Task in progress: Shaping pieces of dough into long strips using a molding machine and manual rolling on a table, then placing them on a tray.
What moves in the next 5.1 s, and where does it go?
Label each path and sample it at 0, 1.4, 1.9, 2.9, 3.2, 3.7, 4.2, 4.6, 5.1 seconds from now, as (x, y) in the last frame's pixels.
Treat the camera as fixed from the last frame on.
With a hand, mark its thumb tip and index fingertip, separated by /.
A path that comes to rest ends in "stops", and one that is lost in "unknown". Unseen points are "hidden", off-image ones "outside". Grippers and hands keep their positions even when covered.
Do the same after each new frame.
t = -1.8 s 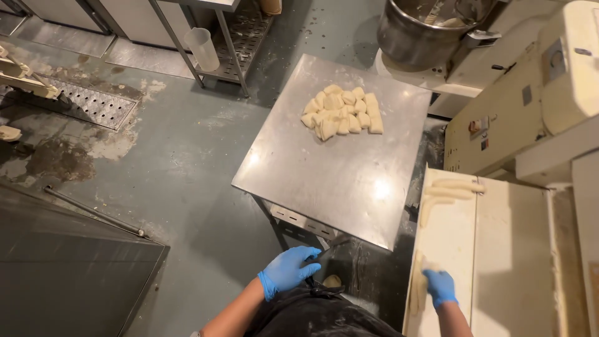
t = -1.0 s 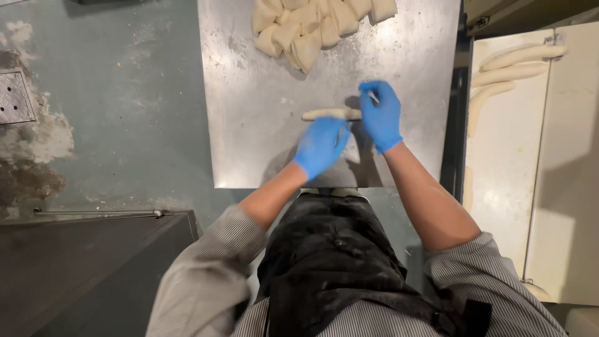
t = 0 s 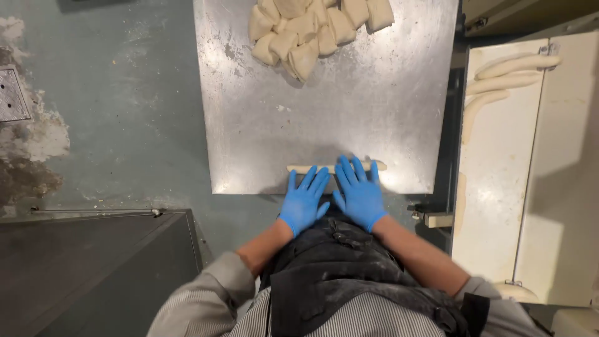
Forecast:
long dough strip: (337, 168) (329, 130) (307, 134) (529, 326) outside outside stops
long dough strip: (461, 201) (461, 201) (461, 201) (461, 201) (461, 201) (453, 195) (445, 189) (439, 184) (459, 249)
left hand: (328, 202)/(327, 170) (307, 159)/(304, 135) (329, 187)/(323, 183) outside outside outside outside outside outside
right hand: (334, 186)/(336, 159) (346, 142)/(365, 100) (429, 256)/(454, 243) outside outside outside outside (470, 236)/(472, 226) (473, 295)/(466, 295)

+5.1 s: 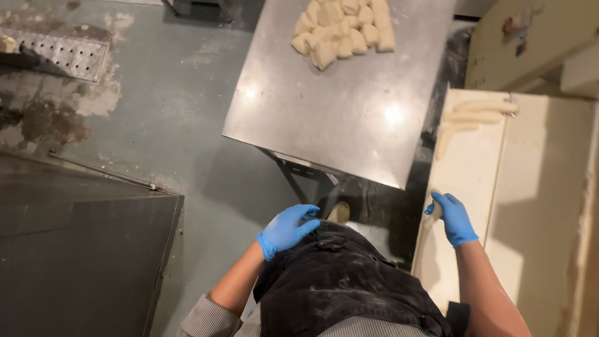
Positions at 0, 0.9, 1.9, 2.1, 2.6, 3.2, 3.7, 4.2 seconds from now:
long dough strip: (435, 206) (262, 126) (246, 120) (241, 111) (285, 139) outside outside outside
left hand: (316, 222)/(315, 208) (256, 161)/(261, 140) (228, 138)/(222, 107) (224, 125)/(220, 107) (299, 141)/(294, 147) outside outside outside
right hand: (433, 192)/(428, 200) (251, 150)/(256, 122) (265, 110)/(272, 77) (290, 118)/(300, 85) (395, 275)/(417, 270) outside outside outside

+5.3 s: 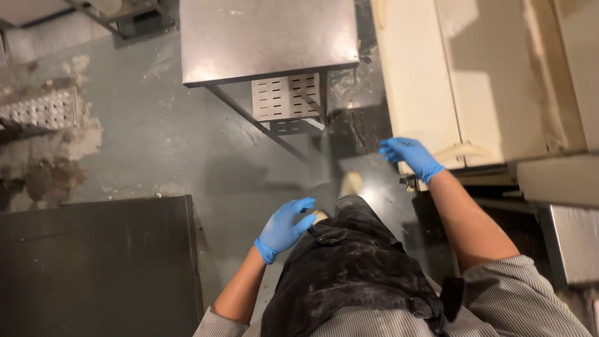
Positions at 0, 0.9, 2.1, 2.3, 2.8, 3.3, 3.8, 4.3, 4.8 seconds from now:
long dough strip: hidden (319, 35) (196, 69) (197, 93) (186, 54) (189, 60) (342, 155) outside outside
left hand: (315, 220)/(313, 202) (214, 147)/(214, 133) (214, 92)/(200, 58) (201, 127)/(194, 98) (183, 85)/(160, 54) (187, 82)/(189, 86) (321, 158)/(335, 151) outside outside
right hand: (390, 142)/(382, 145) (319, 47)/(328, 46) (203, 62)/(211, 41) (210, 105)/(206, 86) (209, 34)/(214, 4) (323, 130)/(337, 115) (345, 173)/(361, 147) outside outside

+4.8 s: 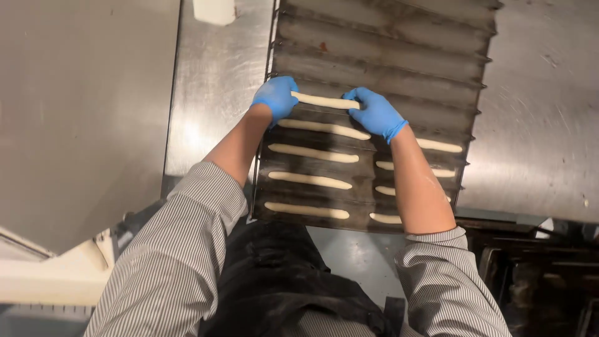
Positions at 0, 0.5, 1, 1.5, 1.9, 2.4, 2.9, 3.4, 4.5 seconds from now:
long dough strip: (325, 100) (353, 98) stops
long dough strip: (74, 209) (74, 209) (74, 209) (74, 209) (159, 243) outside outside outside outside
left hand: (295, 97)/(295, 91) (263, 165)/(259, 160) outside outside outside outside outside outside outside
right hand: (350, 111)/(346, 101) (308, 150)/(307, 147) (188, 313)/(188, 302) (113, 327)/(107, 318) (139, 300)/(141, 295) outside outside outside outside

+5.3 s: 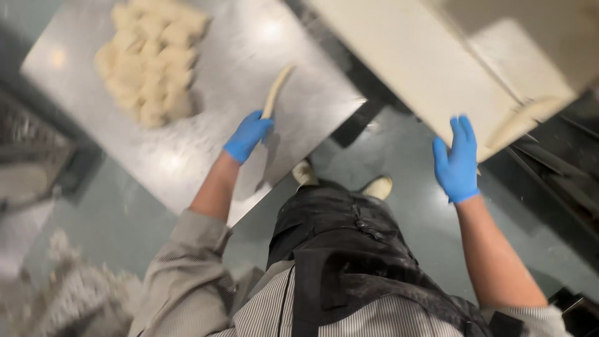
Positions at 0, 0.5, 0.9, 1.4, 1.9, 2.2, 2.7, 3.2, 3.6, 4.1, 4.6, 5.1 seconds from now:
long dough strip: (275, 93) outside outside outside outside outside outside hidden hidden hidden hidden hidden
dough chunk: (179, 104) (179, 104) (179, 104) (179, 104) (179, 104) (179, 104) (179, 104) (179, 104) (179, 104) (244, 197) (305, 231) outside
dough chunk: hidden hidden hidden hidden hidden hidden hidden hidden hidden hidden (208, 215) (305, 234)
left hand: (271, 123)/(270, 122) (501, 238)/(506, 232) outside outside outside outside outside outside outside (237, 258)/(216, 244) (213, 219)/(200, 211) (296, 245)/(294, 220)
right hand: (436, 141)/(452, 119) (549, 255)/(590, 224) outside outside outside outside outside (535, 269)/(522, 253) (381, 244)/(380, 229) (241, 231)/(220, 221) (307, 261)/(304, 241) outside

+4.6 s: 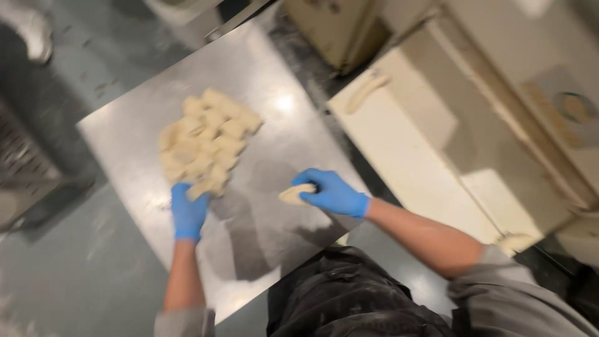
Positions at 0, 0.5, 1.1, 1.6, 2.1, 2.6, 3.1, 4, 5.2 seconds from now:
dough chunk: (298, 194) outside hidden hidden hidden hidden hidden hidden hidden
dough chunk: (197, 190) (298, 172) (482, 84) outside hidden hidden hidden hidden hidden
dough chunk: hidden (228, 161) (228, 161) (202, 91) (217, 71) outside hidden hidden hidden
dough chunk: hidden hidden hidden hidden outside outside (229, 18) outside hidden
dough chunk: hidden hidden hidden hidden outside outside outside outside (164, 13)
left hand: (203, 194)/(190, 186) (290, 179)/(286, 159) (465, 84)/(462, 71) (213, 84)/(177, 76) (222, 80)/(213, 77) (307, 57)/(290, 16) (230, 36)/(216, 20) (421, 78)/(427, 62) (179, 14)/(163, 10)
right hand: (302, 193)/(297, 178) outside (500, 83)/(488, 63) outside (566, 53)/(566, 37) (494, 35)/(488, 14) unknown

